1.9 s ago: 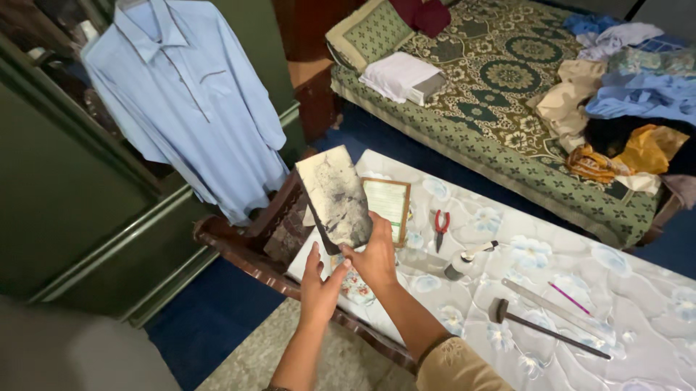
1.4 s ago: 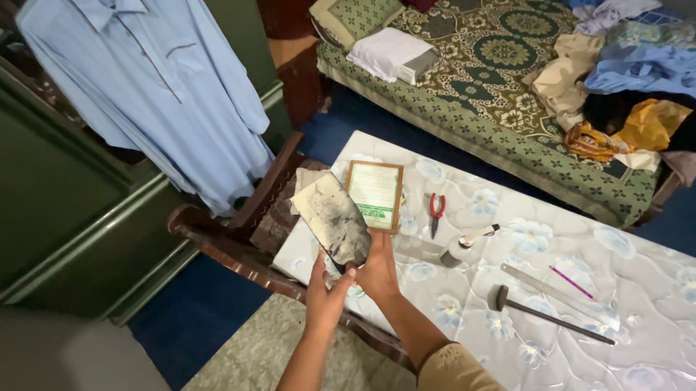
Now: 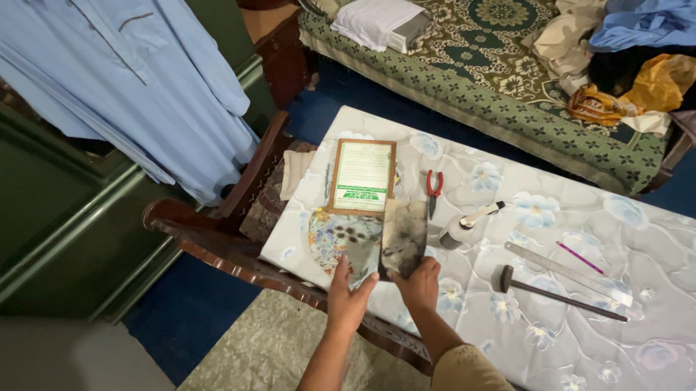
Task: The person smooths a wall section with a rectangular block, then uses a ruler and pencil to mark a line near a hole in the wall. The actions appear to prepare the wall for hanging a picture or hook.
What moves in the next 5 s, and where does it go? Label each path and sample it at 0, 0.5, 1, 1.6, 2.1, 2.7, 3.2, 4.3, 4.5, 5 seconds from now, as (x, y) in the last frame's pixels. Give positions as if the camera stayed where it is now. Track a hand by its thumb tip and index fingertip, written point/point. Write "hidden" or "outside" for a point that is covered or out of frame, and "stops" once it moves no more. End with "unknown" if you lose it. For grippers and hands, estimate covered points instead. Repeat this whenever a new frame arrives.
left hand: (374, 276)/(343, 256) (359, 275)/(329, 253) (266, 243)/(233, 225) (127, 229)/(97, 208) (143, 239)/(113, 219) (96, 250)/(57, 227) (114, 269)/(74, 246) (272, 278)/(253, 258) (278, 279)/(260, 259) (284, 286)/(269, 267)
right hand: (390, 274)/(423, 260) (385, 260)/(410, 243) (262, 217)/(286, 172) (96, 213)/(103, 132) (145, 222)/(154, 151) (83, 236)/(87, 158) (171, 258)/(170, 200) (308, 310)/(310, 277) (314, 305)/(310, 282) (314, 305)/(308, 284)

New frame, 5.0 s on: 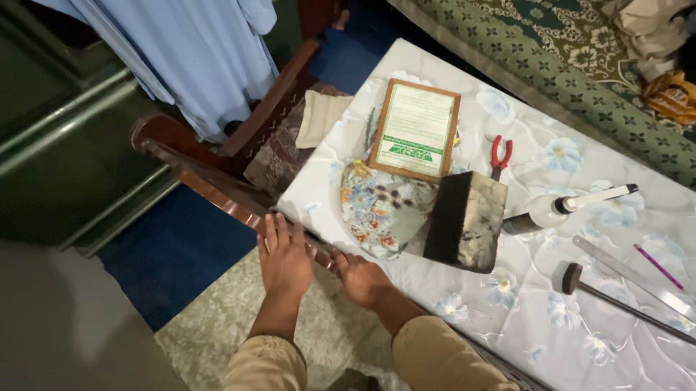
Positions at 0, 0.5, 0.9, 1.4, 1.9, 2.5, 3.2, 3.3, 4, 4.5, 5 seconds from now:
left hand: (313, 247)/(296, 220) (309, 256)/(303, 233) (303, 249)/(303, 239) (299, 247)/(298, 241) (295, 221)/(296, 206) (376, 185)/(363, 150) (523, 128)/(517, 92) (547, 121)/(544, 82) outside (675, 213)/(687, 180) (669, 233)/(672, 207)
right hand: (345, 276)/(339, 249) (349, 276)/(341, 250) (344, 280)/(342, 257) (342, 277)/(338, 255) (335, 252)/(335, 241) (395, 180)/(403, 151) (535, 126)/(550, 86) (564, 116)/(582, 75) outside (654, 191)/(647, 185) (650, 241)/(648, 234)

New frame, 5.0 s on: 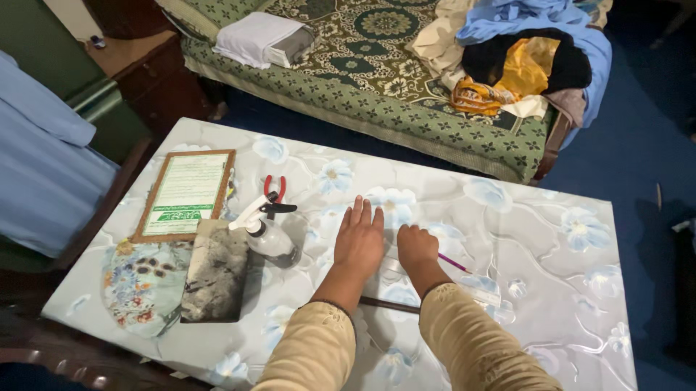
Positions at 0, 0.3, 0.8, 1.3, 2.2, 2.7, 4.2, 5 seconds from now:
steel ruler: (451, 283) (451, 283) (451, 283) (451, 283) (349, 240) (168, 84) (22, 151) (94, 179)
pink pencil: (448, 261) (452, 259) (392, 284) (383, 285) hidden hidden hidden (172, 186)
left hand: (378, 235)/(378, 209) (377, 235)/(379, 210) (364, 232)/(363, 206) (351, 241)/(346, 211) (335, 219)/(333, 195) (267, 163)/(237, 122) (121, 170)/(123, 167) (167, 196)/(167, 190)
right hand: (408, 241)/(407, 235) (417, 240)/(418, 232) (386, 256)/(390, 242) (381, 255)/(387, 239) (365, 231)/(368, 233) (263, 100)/(267, 86) (110, 98)/(125, 125) (135, 187)/(142, 181)

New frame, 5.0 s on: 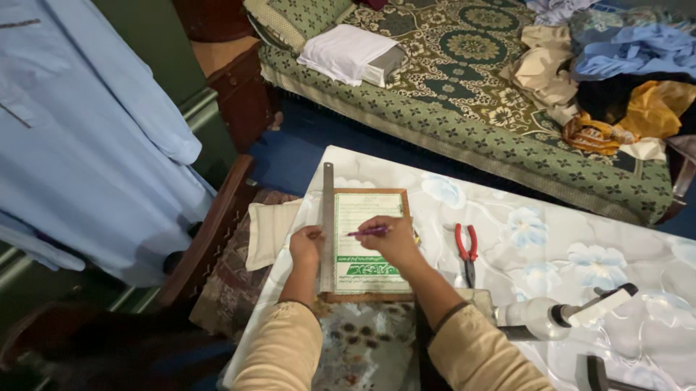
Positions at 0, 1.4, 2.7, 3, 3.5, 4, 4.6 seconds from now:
steel ruler: (327, 228) (331, 232) (329, 232) (330, 233) (330, 233) (389, 225) (363, 228)
pink pencil: (369, 231) (356, 227) (348, 186) (347, 186) (364, 178) (443, 185) (412, 205)
left hand: (322, 233)/(320, 226) (329, 240)/(323, 237) (327, 241)/(323, 238) (327, 241)/(324, 238) (324, 241)/(323, 239) (384, 233)/(380, 228) (377, 243)/(372, 242)
right hand: (359, 237)/(360, 229) (360, 221)/(351, 222) (348, 188)/(346, 184) (347, 188)/(344, 184) (365, 183)/(363, 177) (440, 184)/(440, 179) (410, 203)/(403, 193)

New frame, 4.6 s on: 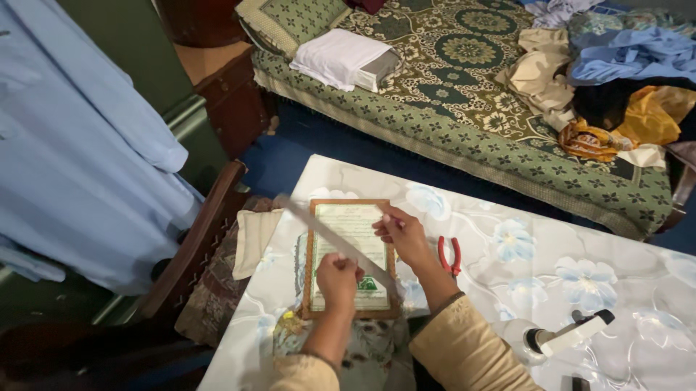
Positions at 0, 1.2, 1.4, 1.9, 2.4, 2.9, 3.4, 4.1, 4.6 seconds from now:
steel ruler: (339, 243) (322, 314) (322, 316) (320, 317) (315, 315) (315, 318) (317, 317) (317, 318) (303, 293)
pink pencil: (389, 219) (392, 269) (389, 271) (374, 280) (334, 311) (336, 312) (335, 314) (349, 286) (373, 238)
left hand: (354, 259)/(349, 257) (345, 318)/(338, 319) (347, 319)/(340, 319) (344, 319)/(336, 320) (347, 318)/(340, 322) (345, 318)/(340, 321) (345, 318)/(340, 323) (346, 320)/(340, 322) (327, 298)/(322, 301)
right hand: (386, 217)/(380, 207) (398, 269)/(394, 264) (393, 275)/(388, 269) (378, 285)/(373, 278) (338, 314)/(332, 308) (338, 315)/(333, 312) (338, 318)/(332, 314) (346, 288)/(338, 284) (380, 241)/(371, 234)

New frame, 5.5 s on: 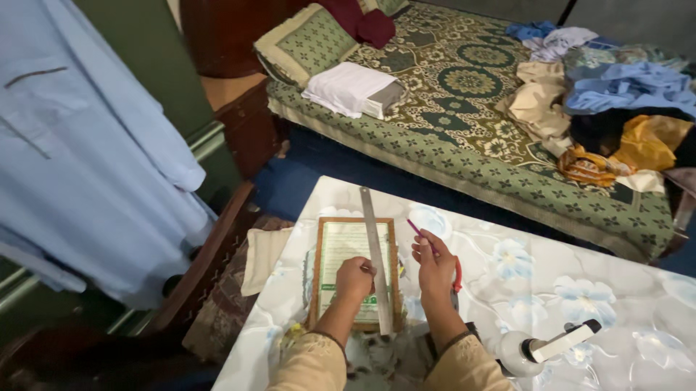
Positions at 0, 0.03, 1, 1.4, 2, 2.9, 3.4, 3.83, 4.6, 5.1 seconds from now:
steel ruler: (375, 261) (379, 261) (392, 267) (393, 268) (393, 266) (360, 239) (337, 221) (281, 179) outside hidden
pink pencil: (422, 236) (423, 237) (409, 235) (410, 236) (408, 235) (408, 228) (413, 214) (355, 183) outside hidden
left hand: (369, 272)/(375, 270) (372, 271)/(377, 269) (389, 272)/(386, 272) (391, 273)/(385, 272) (391, 270)/(387, 269) (369, 253)/(369, 250) (353, 230)/(349, 229) (299, 203)/(295, 205) outside unknown
right hand: (423, 240)/(422, 231) (423, 241)/(423, 232) (409, 243)/(408, 231) (408, 242)/(407, 231) (408, 242)/(407, 232) (407, 237)/(408, 224) (411, 226)/(413, 211) (352, 209)/(348, 193) outside unknown

